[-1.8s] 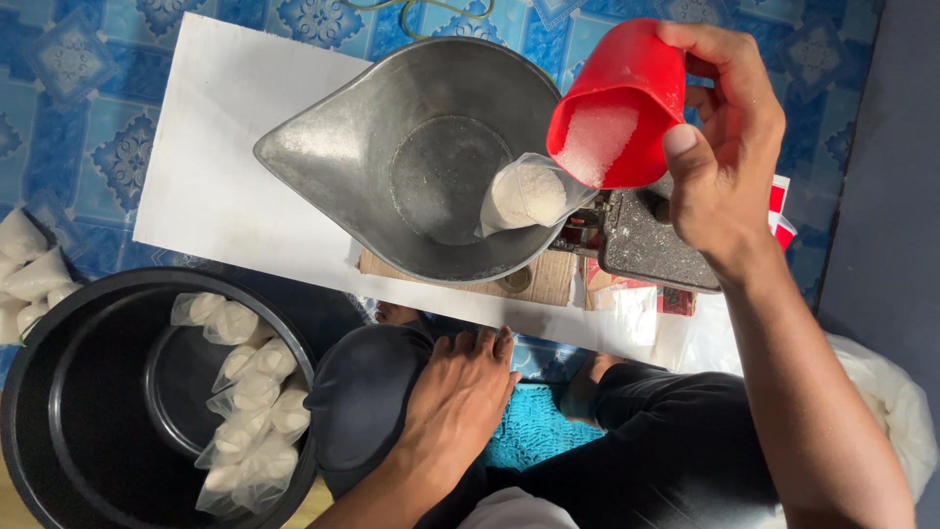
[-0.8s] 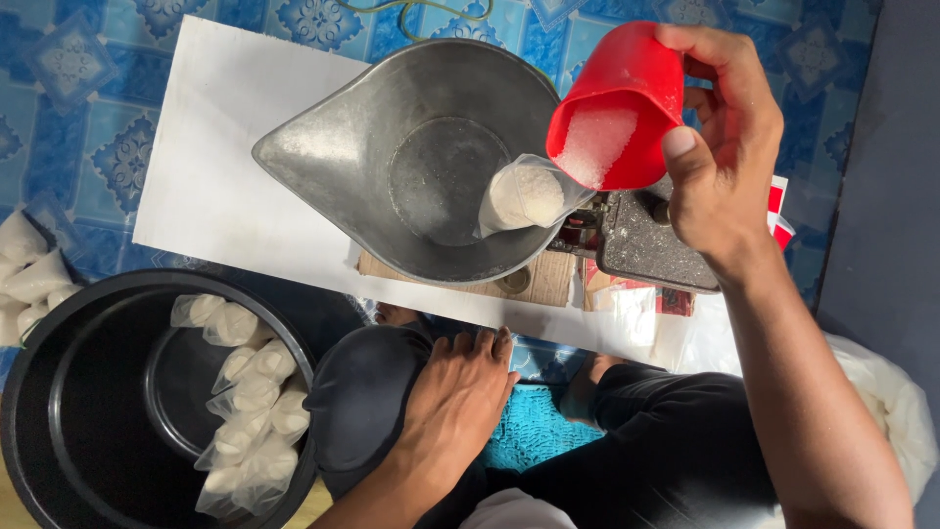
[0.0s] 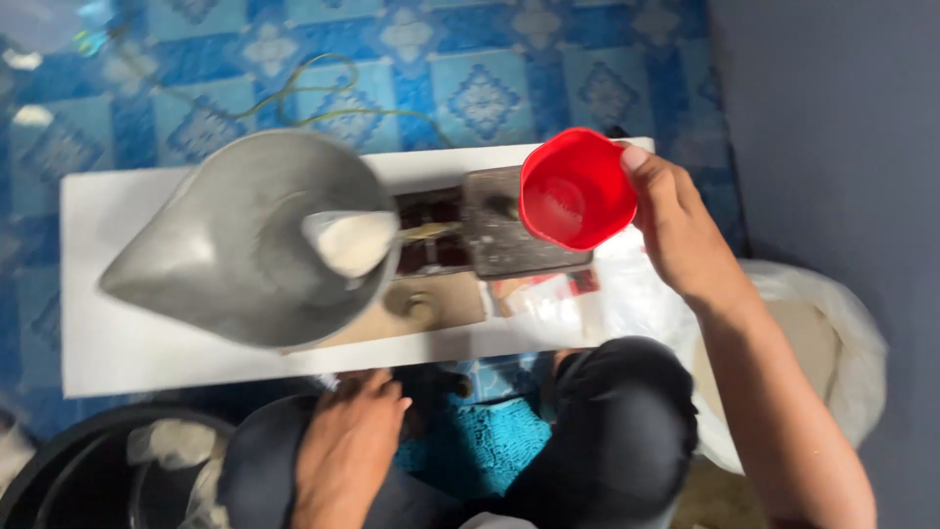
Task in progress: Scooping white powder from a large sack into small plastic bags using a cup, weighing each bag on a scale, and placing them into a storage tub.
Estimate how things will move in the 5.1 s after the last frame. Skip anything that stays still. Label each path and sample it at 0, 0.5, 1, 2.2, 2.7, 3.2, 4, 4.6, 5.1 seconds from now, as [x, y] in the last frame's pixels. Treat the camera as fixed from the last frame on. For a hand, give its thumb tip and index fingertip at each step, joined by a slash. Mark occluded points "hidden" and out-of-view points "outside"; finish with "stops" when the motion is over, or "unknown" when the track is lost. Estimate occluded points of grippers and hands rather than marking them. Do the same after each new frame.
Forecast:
red plastic cup: [577, 188] [808, 309] [773, 360] hidden hidden hidden hidden hidden hidden
small clear bag of white powder: [352, 241] [352, 241] [352, 241] [359, 240] [366, 237] [288, 263] [79, 507] [163, 495] [205, 464]
left hand: [403, 406]/[392, 406] [312, 382]/[311, 348] [292, 380]/[283, 361] [338, 238]/[286, 244] [316, 258]/[301, 242] [191, 263]/[227, 230] outside outside/[107, 519] [153, 501]/[162, 478]
right hand: [632, 147]/[578, 172] [855, 313]/[810, 328] [818, 370]/[793, 357] [381, 226]/[386, 193] [375, 198]/[376, 203] [246, 212]/[273, 258] outside [132, 505]/[135, 499] [189, 456]/[193, 453]

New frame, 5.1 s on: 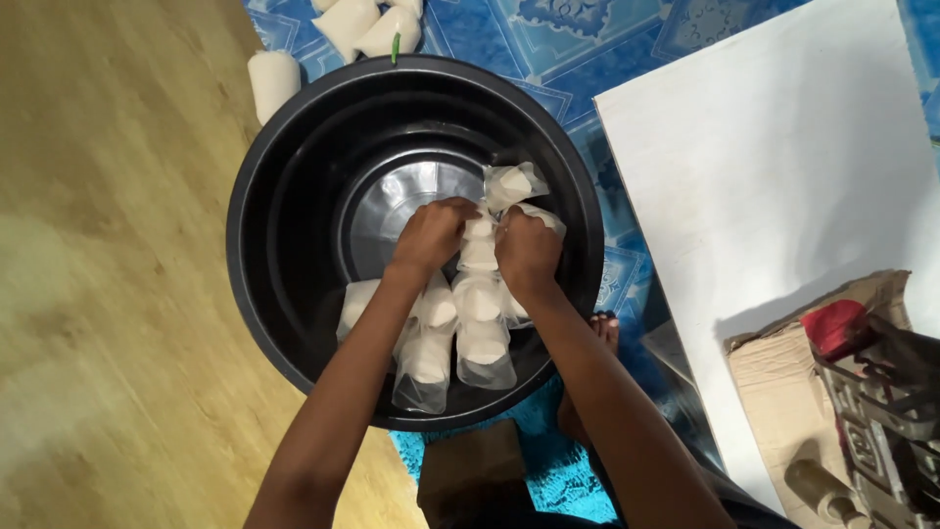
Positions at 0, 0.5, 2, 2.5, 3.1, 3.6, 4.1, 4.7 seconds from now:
left hand: [459, 221]/[482, 215] [466, 219]/[469, 211] outside outside outside outside outside outside
right hand: [506, 229]/[508, 230] [489, 225]/[502, 217] outside outside outside outside outside outside

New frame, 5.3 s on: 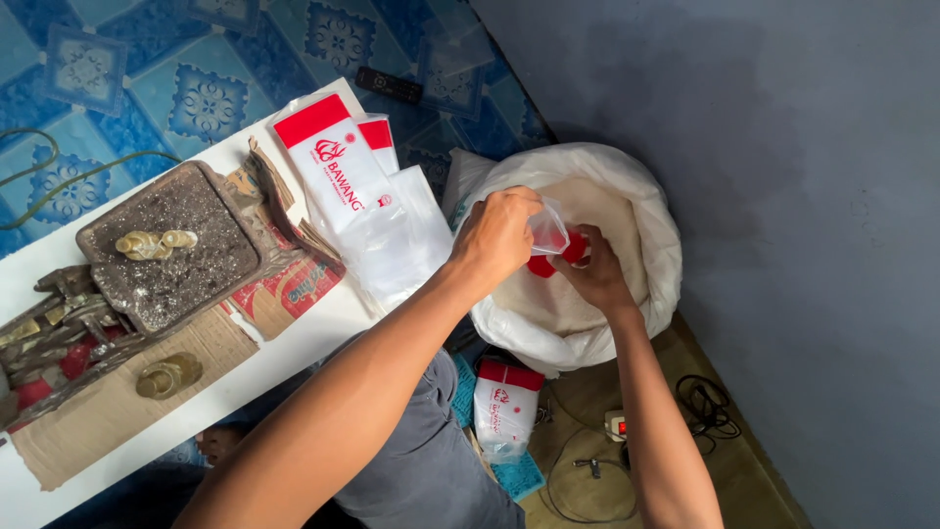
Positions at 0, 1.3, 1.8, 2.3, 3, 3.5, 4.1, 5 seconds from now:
red plastic cup: [560, 253] [566, 255] [566, 255] [566, 255] [566, 255] [566, 255] [574, 254] [618, 248]
small clear plastic bag: [545, 229] [539, 218] [514, 179] [491, 155] [508, 154] [543, 215] [543, 225] [553, 223]
left hand: [527, 228]/[541, 208] [524, 221]/[551, 208] [494, 171]/[516, 141] [464, 162]/[478, 127] [495, 173]/[508, 132] [542, 230]/[565, 193] [522, 235]/[541, 207] [535, 232]/[551, 205]
right hand: [550, 260]/[573, 232] [602, 224]/[593, 206] [527, 162]/[524, 136] [535, 52]/[489, 112] [519, 109]/[526, 97] [555, 203]/[567, 182] [576, 243]/[603, 230] [639, 251]/[651, 236]

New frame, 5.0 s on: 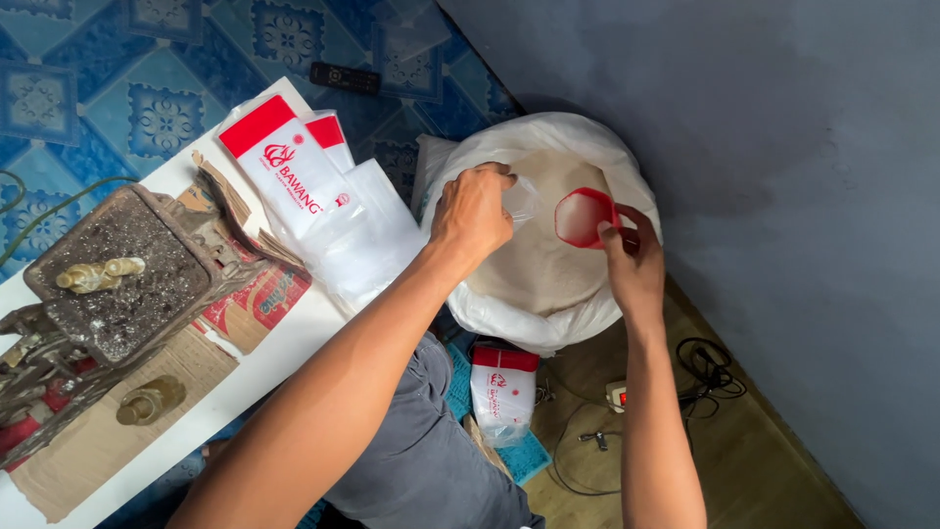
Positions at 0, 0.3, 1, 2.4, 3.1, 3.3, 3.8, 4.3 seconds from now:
red plastic cup: [586, 219] [587, 206] [581, 198] [584, 192] [588, 189] [605, 183] [573, 249] [559, 240]
left hand: [495, 213]/[509, 183] [511, 216]/[518, 183] [522, 213]/[525, 179] [527, 215]/[533, 179] [528, 213]/[534, 179] [527, 212]/[532, 173] [518, 212]/[530, 176] [515, 218]/[528, 189]
right hand: [602, 220]/[616, 203] [600, 207]/[622, 193] [563, 197]/[611, 179] [538, 195]/[601, 166] [545, 190]/[612, 158] [595, 178]/[634, 160] [567, 266]/[583, 208] [552, 259]/[552, 207]

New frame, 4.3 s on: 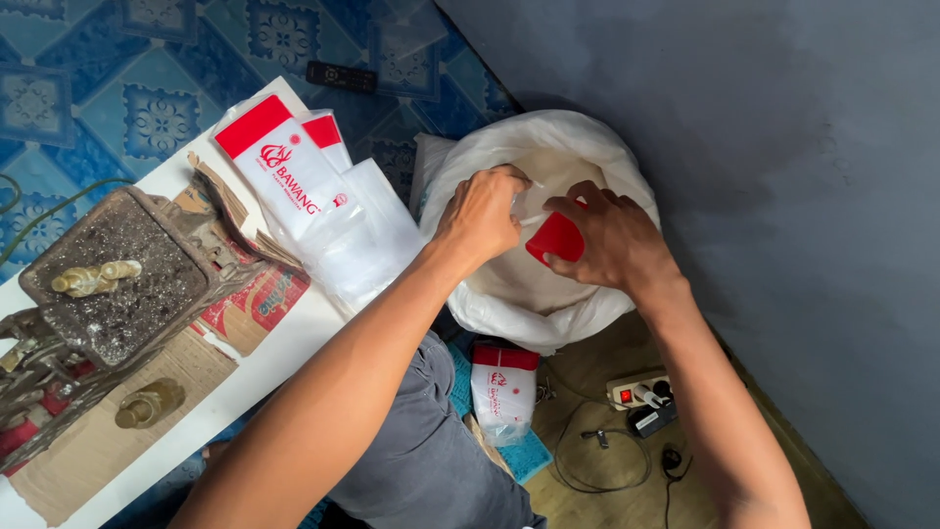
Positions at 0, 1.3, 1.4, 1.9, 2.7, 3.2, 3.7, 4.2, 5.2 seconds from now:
red plastic cup: [558, 240] [560, 258] [559, 256] [564, 254] [577, 209] [569, 233] [584, 227] [606, 204] [596, 188]
left hand: [514, 218]/[527, 188] [517, 216]/[528, 191] [516, 210]/[526, 188] [506, 217]/[520, 193] [505, 212]/[515, 185] [513, 213]/[529, 175] [509, 223]/[518, 207] [525, 216]/[527, 190] [532, 214]/[531, 185]
right hand: [552, 259]/[551, 207] [557, 273]/[558, 224] [556, 272]/[557, 224] [561, 273]/[558, 222] [556, 231]/[564, 206] [556, 239]/[571, 215] [599, 220]/[610, 213] [622, 195]/[643, 188] [556, 193]/[605, 169]

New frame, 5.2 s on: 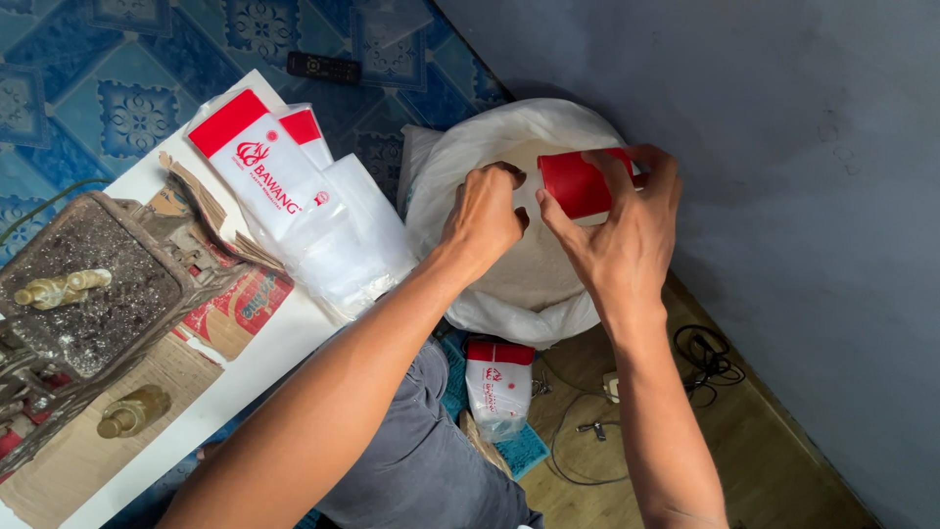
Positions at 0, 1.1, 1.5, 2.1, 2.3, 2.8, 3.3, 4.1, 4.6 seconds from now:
red plastic cup: [583, 184] [584, 174] [584, 210] [589, 209] [606, 192] [582, 173] [553, 212] [530, 229] [530, 229]
left hand: [520, 210]/[518, 179] [520, 206]/[520, 174] [512, 206]/[517, 170] [512, 206]/[514, 172] [515, 208]/[515, 175] [516, 209]/[517, 177] [510, 209]/[514, 177] [492, 190]/[504, 182] [498, 196]/[503, 171]
right hand: [541, 190]/[593, 163] [538, 181]/[599, 149] [556, 225]/[594, 196] [590, 209]/[622, 194] [593, 200]/[641, 171] [546, 197]/[602, 161] [577, 210]/[584, 205] [535, 195]/[532, 191] [551, 194]/[552, 197]

